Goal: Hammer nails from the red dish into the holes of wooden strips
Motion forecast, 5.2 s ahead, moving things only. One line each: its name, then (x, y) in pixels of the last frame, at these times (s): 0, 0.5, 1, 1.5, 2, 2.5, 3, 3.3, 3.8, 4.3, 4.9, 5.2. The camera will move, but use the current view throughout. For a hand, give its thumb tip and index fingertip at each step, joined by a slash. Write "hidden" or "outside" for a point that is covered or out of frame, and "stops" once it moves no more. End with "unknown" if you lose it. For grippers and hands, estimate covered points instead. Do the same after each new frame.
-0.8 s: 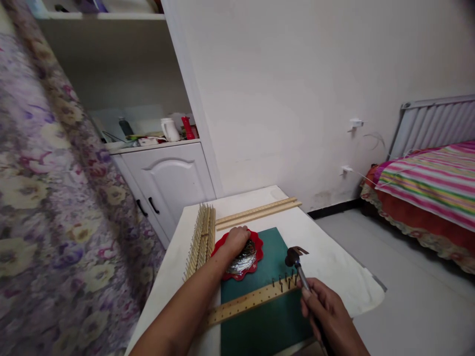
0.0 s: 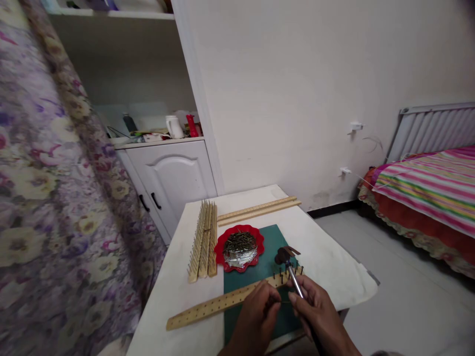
claw hammer: (298, 289) (302, 287) (307, 288) (298, 297) (294, 302) (312, 286) (303, 284) (300, 282) (303, 281) (296, 295) (304, 285) (301, 286)
metal nail: (285, 303) (276, 288) (275, 283) (278, 281) (277, 281) (277, 280) hidden hidden hidden hidden hidden hidden
metal nail: hidden hidden hidden hidden hidden hidden hidden hidden hidden (282, 301) (269, 276) (270, 277)
left hand: (279, 305)/(280, 309) (273, 287)/(273, 287) (274, 282)/(277, 286) (278, 282)/(278, 288) (275, 283)/(277, 289) (260, 294)/(265, 282) (249, 256)/(252, 255) (249, 234)/(250, 240) (246, 241)/(250, 243) (280, 303)/(279, 303) (268, 273)/(269, 278) (268, 275)/(271, 279)
right hand: (287, 292)/(289, 289) (294, 281)/(292, 283) (298, 281)/(296, 283) (295, 297)/(290, 302) (292, 304)/(293, 316) (307, 282)/(301, 284) (298, 280)/(294, 286) (293, 279)/(291, 286) (295, 278)/(294, 282) (284, 292)/(285, 290) (296, 280)/(295, 282) (293, 283)/(291, 284)

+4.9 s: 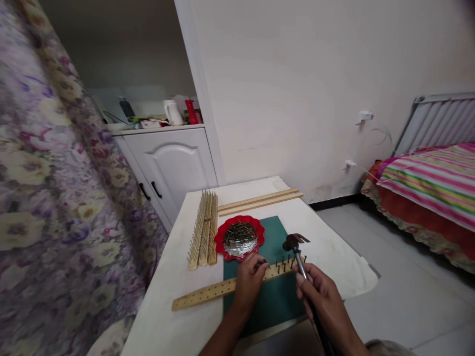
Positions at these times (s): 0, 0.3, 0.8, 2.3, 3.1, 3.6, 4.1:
claw hammer: (304, 276) (301, 278) (289, 281) (302, 276) (303, 282) (302, 284) (297, 285)
metal nail: hidden hidden hidden hidden (277, 289) (280, 291) (278, 278)
left hand: (267, 263)/(268, 267) (268, 264)/(270, 269) (269, 266)/(270, 271) (243, 233)/(246, 235) (269, 284)/(272, 287) (273, 284)/(276, 286) (276, 284)/(273, 277)
right hand: (296, 271)/(295, 273) (293, 274)/(291, 274) (283, 281)/(278, 282) (297, 273)/(292, 274) (290, 279)/(290, 276) (286, 289)/(288, 274) (282, 290)/(285, 278)

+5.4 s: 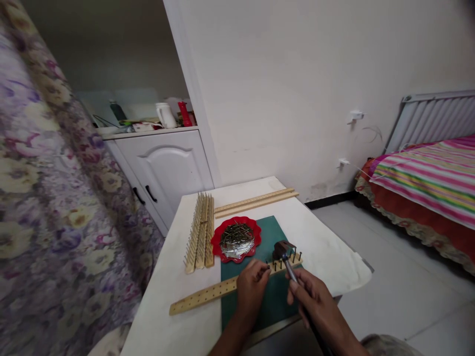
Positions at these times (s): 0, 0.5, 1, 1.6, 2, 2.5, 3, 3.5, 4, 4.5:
claw hammer: (295, 282) (286, 290) (297, 279) (303, 274) (296, 272) (295, 273) (286, 286) (290, 280) (293, 280) (282, 282)
metal nail: hidden hidden hidden hidden hidden hidden (273, 293) (260, 272) (264, 266) (265, 266)
left hand: (268, 270)/(271, 275) (267, 272)/(268, 277) (261, 279)/(265, 271) (251, 278)/(257, 267) (240, 234)/(242, 239) (244, 230)/(246, 234) (272, 296)/(273, 301) (256, 269)/(257, 273) (262, 265)/(264, 269) (263, 265)/(264, 270)
right hand: (289, 279)/(287, 285) (284, 294)/(282, 302) (292, 279)/(289, 282) (296, 271)/(293, 272) (289, 269)/(288, 273) (288, 270)/(285, 268) (273, 281)/(276, 277) (279, 276)/(280, 275) (281, 276)/(281, 271) (276, 282)/(273, 284)

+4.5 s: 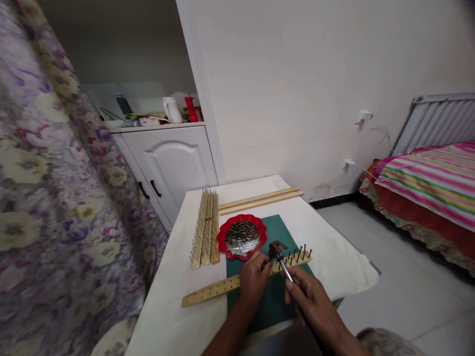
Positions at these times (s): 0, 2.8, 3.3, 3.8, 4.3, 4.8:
claw hammer: (290, 280) (319, 269) (326, 273) (320, 267) (314, 266) (303, 276)
right hand: (285, 280)/(281, 282) (308, 243)/(303, 244) (316, 248)/(313, 250) (310, 251)/(307, 252) (305, 253)/(302, 255) (288, 272)/(291, 268)

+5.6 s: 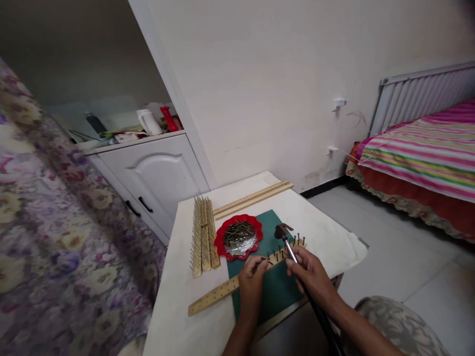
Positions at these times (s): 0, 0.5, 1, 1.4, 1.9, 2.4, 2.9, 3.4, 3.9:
claw hammer: (297, 265) (297, 266) (292, 274) (290, 277) (302, 264) (301, 263) (296, 263) stops
left hand: (267, 261)/(269, 263) (269, 261)/(272, 265) (270, 262)/(273, 267) (268, 264)/(272, 270) (259, 277)/(261, 264) (258, 274)/(262, 262) (238, 232)/(240, 234) (239, 233)/(242, 234) (234, 235)/(238, 235)
right hand: (286, 260)/(287, 259) (285, 262)/(284, 258) (287, 274)/(283, 275) (285, 281)/(284, 284) (296, 263)/(293, 265) (296, 263)/(293, 264) (291, 263)/(288, 264) stops

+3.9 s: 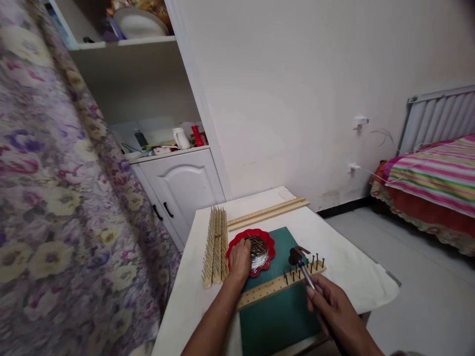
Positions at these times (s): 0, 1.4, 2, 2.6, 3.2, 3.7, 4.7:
claw hammer: (311, 286) (314, 289) (312, 291) (296, 291) (300, 291) (304, 288) (304, 287)
left hand: (247, 248)/(251, 249) (273, 279)/(274, 279) (276, 276)/(280, 278) (277, 277)/(280, 280) (278, 278)/(281, 281) (244, 252)/(247, 251) (256, 250)/(260, 249)
right hand: (304, 284)/(304, 289) (303, 285)/(304, 287) (302, 288)/(302, 286) (291, 291)/(288, 295) (295, 290)/(292, 291) (298, 287)/(297, 293) (296, 288)/(295, 287)

